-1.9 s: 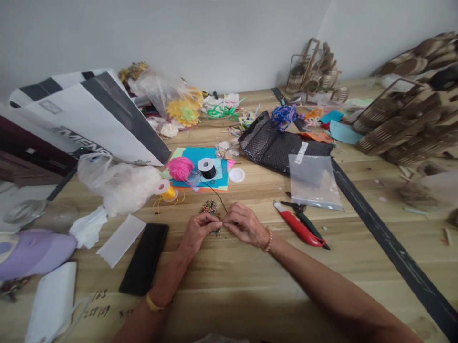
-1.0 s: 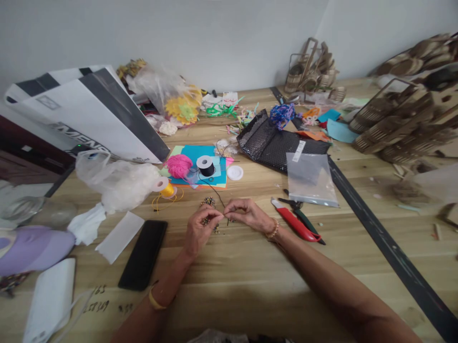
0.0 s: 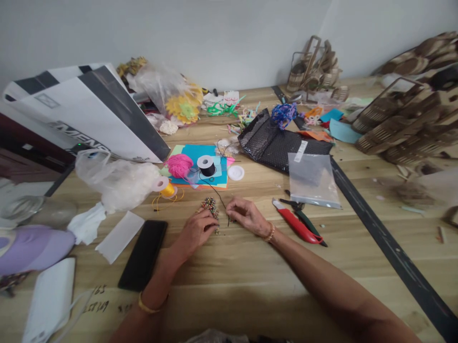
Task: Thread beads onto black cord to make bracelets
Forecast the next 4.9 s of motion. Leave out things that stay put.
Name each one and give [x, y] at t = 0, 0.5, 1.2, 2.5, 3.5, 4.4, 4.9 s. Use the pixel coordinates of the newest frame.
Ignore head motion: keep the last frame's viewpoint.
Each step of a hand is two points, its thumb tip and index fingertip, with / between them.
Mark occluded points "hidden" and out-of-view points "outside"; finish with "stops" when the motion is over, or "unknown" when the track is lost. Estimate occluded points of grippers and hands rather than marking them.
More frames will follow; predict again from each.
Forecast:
black cord strung with small beads: [232, 218] [232, 218] [230, 217] [223, 218] stops
left hand: [216, 225]/[219, 228] [217, 225]/[219, 229] [218, 216]/[218, 214] stops
right hand: [227, 212]/[228, 215] [228, 210]/[229, 213] [230, 212]/[229, 214] [226, 219]/[224, 220] stops

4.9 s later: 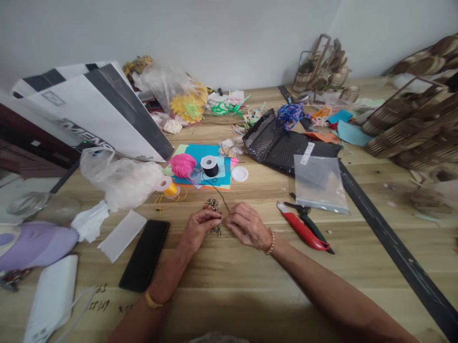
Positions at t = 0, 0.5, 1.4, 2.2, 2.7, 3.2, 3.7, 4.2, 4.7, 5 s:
right hand: [229, 225]/[226, 225] [228, 224]/[226, 226] [229, 225]/[226, 226] [228, 226]/[225, 227] [228, 224]/[226, 225] [228, 225]/[226, 226] [228, 224]/[226, 225] [228, 224]/[226, 225] [235, 213]/[230, 211] [228, 222]/[228, 221]

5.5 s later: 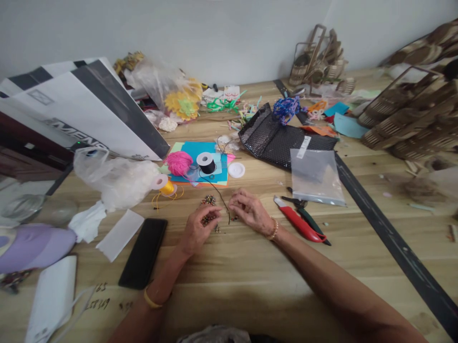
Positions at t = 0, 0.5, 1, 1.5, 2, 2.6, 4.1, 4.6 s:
left hand: [219, 219]/[223, 215] [216, 232]/[219, 233] [219, 229]/[220, 233] [217, 217]/[218, 217] stops
right hand: [230, 207]/[230, 209] [232, 206]/[231, 208] [231, 207]/[232, 209] [230, 209]/[231, 212] [224, 215]/[226, 219] [225, 219]/[225, 221] stops

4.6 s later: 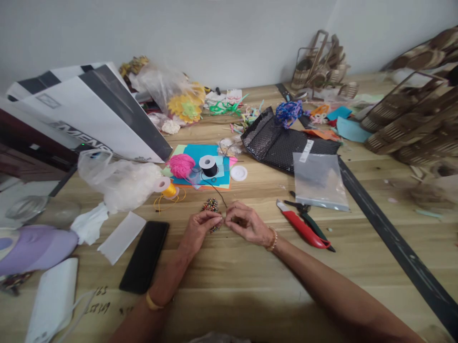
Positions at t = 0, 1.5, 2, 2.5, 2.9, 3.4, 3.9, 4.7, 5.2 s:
black cord strung with small beads: [226, 222] [226, 223] [226, 223] [227, 223] [227, 223] [227, 223] [234, 218] [226, 223] [227, 222]
right hand: [227, 223]/[227, 226] [226, 225]/[227, 226] [226, 224]/[225, 225] [226, 223]/[223, 223] [225, 223]/[224, 224] [226, 225]/[227, 225] [236, 216]/[236, 214] [224, 223]/[223, 224] [226, 220]/[226, 223]

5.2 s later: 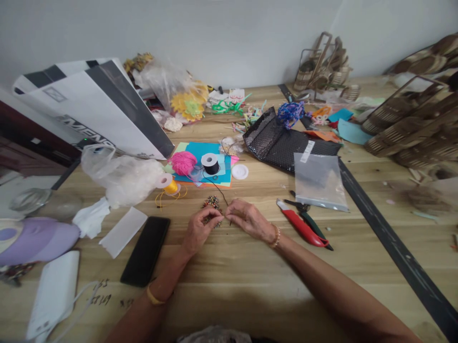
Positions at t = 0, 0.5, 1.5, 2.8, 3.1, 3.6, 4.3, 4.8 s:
black cord strung with small beads: [228, 219] [233, 217] [239, 214] [227, 218] stops
right hand: [227, 217]/[227, 219] [231, 211]/[231, 215] [241, 198]/[242, 201] [228, 219]/[228, 223] stops

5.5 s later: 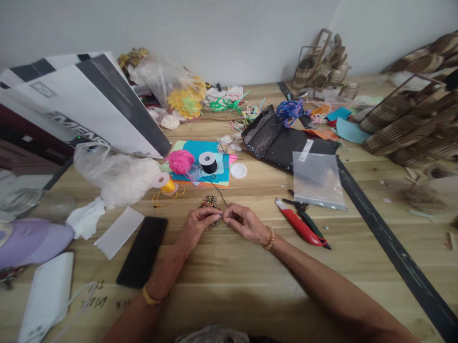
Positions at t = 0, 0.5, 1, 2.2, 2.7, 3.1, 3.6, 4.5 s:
left hand: [220, 217]/[222, 214] [221, 217]/[222, 216] [223, 221]/[220, 220] [223, 218]/[221, 220] [221, 216]/[219, 219] [218, 213]/[218, 210] [233, 222]/[229, 222] [225, 214]/[227, 215]
right hand: [225, 219]/[226, 222] [224, 219]/[225, 222] [224, 220]/[225, 222] [225, 217]/[225, 218] [225, 217]/[223, 220] [225, 214]/[225, 217] [222, 218]/[222, 220] [224, 220]/[221, 214]

